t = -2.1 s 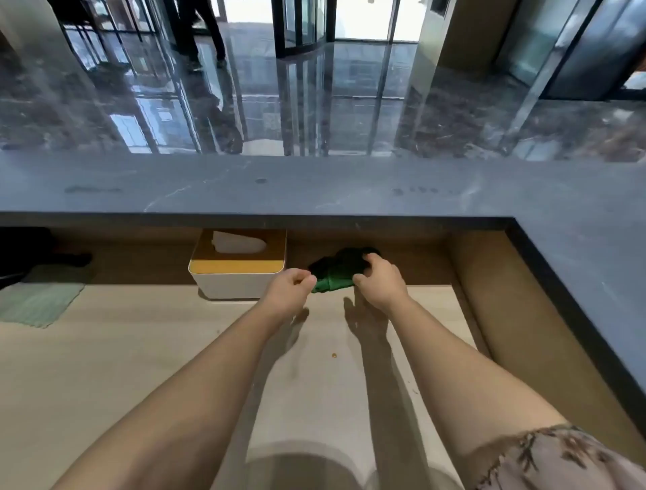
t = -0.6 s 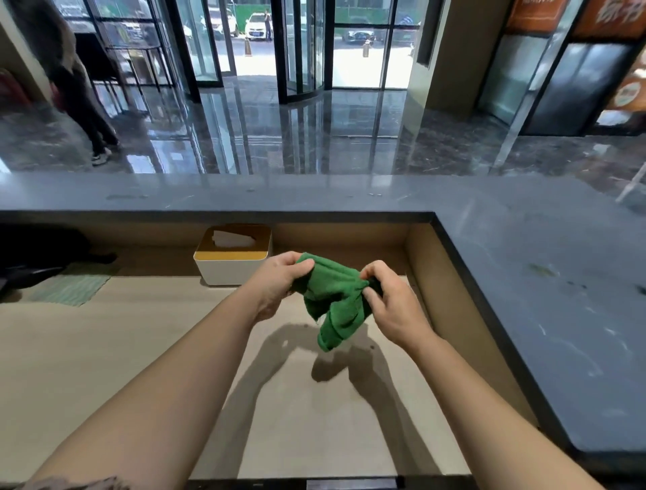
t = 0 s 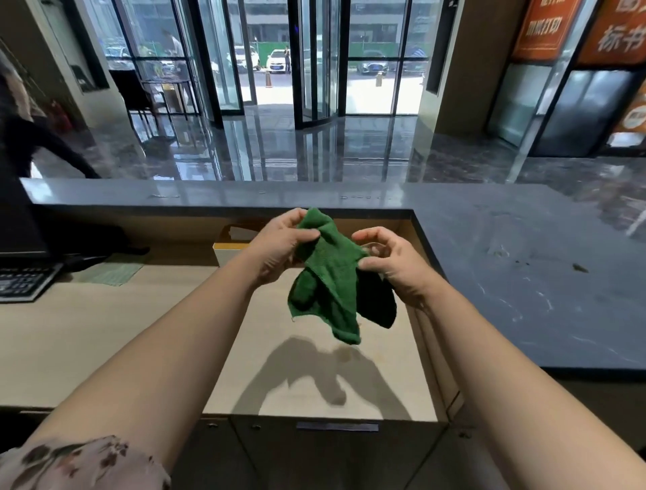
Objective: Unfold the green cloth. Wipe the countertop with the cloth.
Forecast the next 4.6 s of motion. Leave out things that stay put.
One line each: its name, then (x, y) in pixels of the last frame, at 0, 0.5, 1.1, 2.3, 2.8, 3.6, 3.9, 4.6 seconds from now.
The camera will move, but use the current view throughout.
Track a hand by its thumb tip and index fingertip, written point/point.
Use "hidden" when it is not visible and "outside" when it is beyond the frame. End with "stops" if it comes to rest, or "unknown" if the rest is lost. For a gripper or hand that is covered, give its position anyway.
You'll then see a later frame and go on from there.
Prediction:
green cloth: (336, 277) (327, 280) (322, 253) (318, 268) (328, 276) (351, 289) (362, 315) (395, 362)
left hand: (319, 236)/(324, 224) (274, 208)/(284, 200) (239, 226)/(242, 201) (289, 252)/(284, 259) (289, 250)/(292, 255) (351, 282)/(352, 276) (357, 319)/(366, 307) (305, 359)/(306, 326)
right hand: (358, 268)/(353, 244) (351, 276)/(356, 287) (363, 231)/(367, 241) (353, 234)/(349, 226) (345, 240)/(353, 245) (376, 273)/(354, 293) (367, 287)/(346, 294) (384, 357)/(396, 342)

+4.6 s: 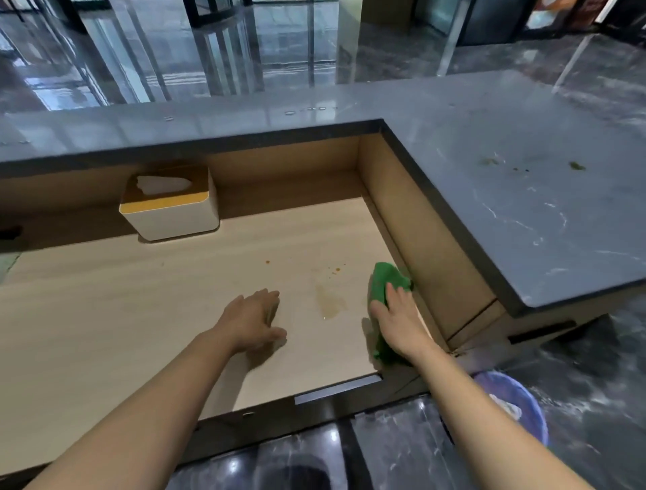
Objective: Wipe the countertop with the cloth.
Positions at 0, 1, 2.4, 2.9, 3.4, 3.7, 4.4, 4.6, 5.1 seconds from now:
green cloth: (389, 306) (370, 322) (367, 266) (310, 266) (312, 215) (267, 244) (273, 195) (242, 204) (347, 195)
left hand: (288, 329)/(278, 289) (260, 344)/(254, 305) (247, 348)/(241, 296) (247, 347)/(241, 309) (233, 299)/(209, 241) stops
right hand: (378, 304)/(384, 283) (356, 320)/(370, 294) (356, 266)/(366, 244) (300, 271)/(299, 248) (299, 216)/(303, 199) (259, 248)/(252, 229) (261, 199)/(261, 182) (232, 210)/(224, 194) (341, 196)/(344, 193)

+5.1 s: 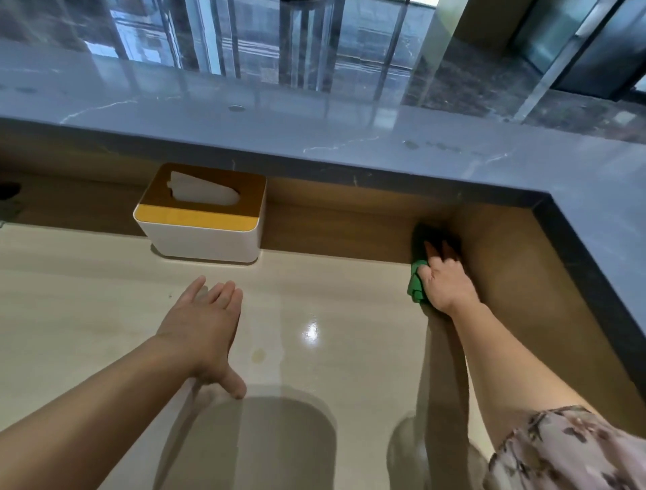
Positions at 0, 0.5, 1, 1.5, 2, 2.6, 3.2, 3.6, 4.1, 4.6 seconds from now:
green cloth: (432, 261) (472, 426) (277, 481) (366, 416) (145, 357) (283, 320) (23, 399) (85, 308) outside outside
left hand: (254, 389)/(243, 283) (254, 397)/(244, 292) (64, 474)/(57, 367) outside/(7, 422) outside/(2, 479) outside outside outside outside outside
right hand: (425, 263)/(426, 255) (460, 437)/(469, 392) outside/(278, 448) (348, 428)/(362, 377) (111, 370)/(127, 320) (261, 325)/(275, 289) (7, 432)/outside (57, 319)/(62, 287) outside outside/(160, 474)

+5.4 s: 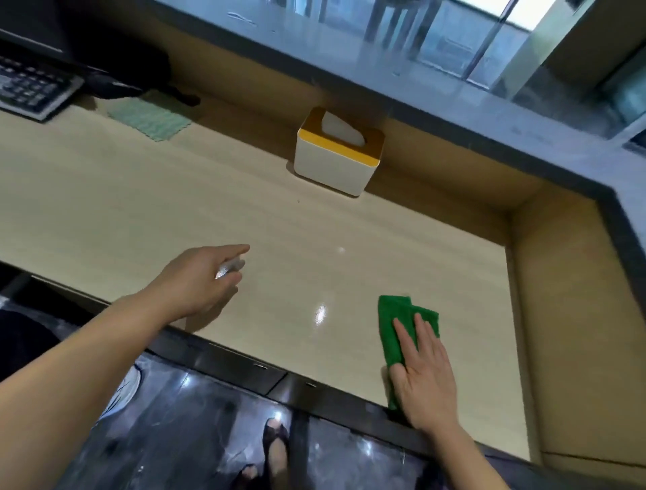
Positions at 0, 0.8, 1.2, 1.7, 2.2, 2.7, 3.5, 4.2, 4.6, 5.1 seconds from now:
green cloth: (407, 341) (351, 269) (488, 274) (388, 248) (384, 269) (383, 277) (342, 185) (267, 159) (239, 132) (369, 179)
white tissue box with yellow lid: (339, 153) (339, 153) (339, 153) (341, 153) (359, 168) (434, 225) stops
left hand: (238, 272)/(247, 242) (251, 242)/(257, 216) (313, 202)/(316, 173) (334, 168)/(338, 131) (359, 176)/(368, 152) (426, 227)/(443, 207) (233, 218)/(202, 182) (215, 220)/(193, 193) (216, 223)/(189, 181) (255, 200)/(220, 152)
right hand: (398, 361)/(398, 320) (342, 283)/(334, 247) (475, 274)/(486, 257) (372, 260)/(373, 233) (365, 296)/(367, 262) (364, 300)/(364, 269) (323, 180)/(334, 164) (251, 164)/(247, 141) (227, 135)/(224, 117) (353, 175)/(370, 162)

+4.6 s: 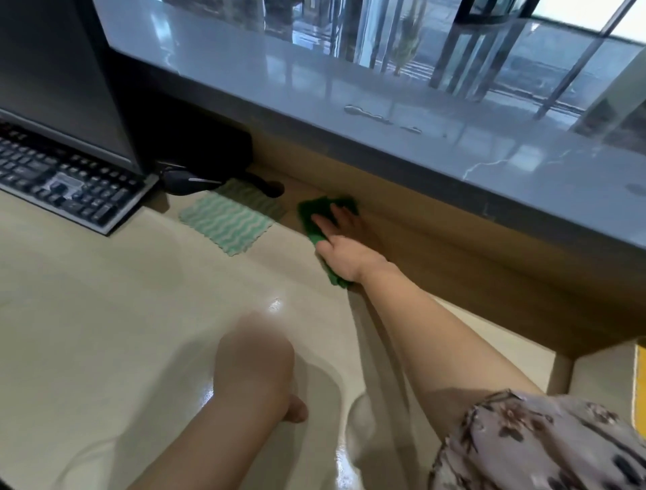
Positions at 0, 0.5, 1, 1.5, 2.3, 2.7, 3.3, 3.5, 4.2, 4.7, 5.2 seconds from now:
green cloth: (331, 235) (521, 313) (355, 247) (484, 358) outside outside outside outside (458, 141) outside (354, 104)
left hand: (299, 395)/(267, 320) (366, 386)/(313, 290) (357, 393)/(318, 293) (350, 383)/(315, 309) (417, 434)/(392, 379) outside/(428, 432) (591, 354)/(513, 231) (549, 267)/(472, 190) (361, 187)/(328, 147) (368, 149)/(321, 131) (230, 73)/(261, 127)
right hand: (317, 242)/(312, 214) (495, 304)/(520, 282) (344, 248)/(342, 221) (462, 361)/(461, 321) outside outside outside outside (438, 119)/(443, 94) outside (336, 77)/(339, 63)

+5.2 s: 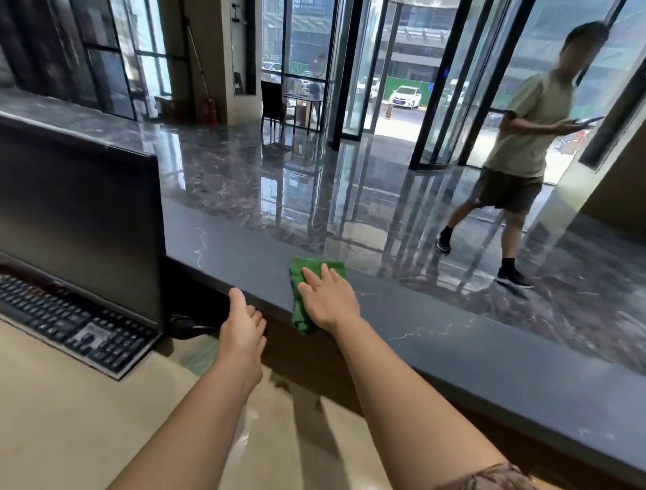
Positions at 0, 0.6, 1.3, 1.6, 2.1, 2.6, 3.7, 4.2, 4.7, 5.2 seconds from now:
green cloth: (316, 291) (391, 306) (242, 251) (316, 270) (264, 257) (243, 285) (502, 398) (425, 336) (639, 400) outside
left hand: (239, 289)/(254, 307) (226, 296)/(245, 310) (178, 275)/(203, 280) (197, 278)/(215, 285) (206, 287)/(224, 290) (199, 300)/(213, 310) (438, 360)/(429, 371) (430, 363)/(421, 338) (529, 380)/(517, 367) (524, 379)/(516, 362)
right hand: (303, 280)/(307, 264) (376, 289)/(384, 272) (234, 247)/(235, 234) (312, 256)/(318, 246) (248, 253)/(253, 236) (242, 310)/(218, 283) (511, 437)/(489, 392) (419, 333)/(412, 306) (634, 387)/(631, 361) outside

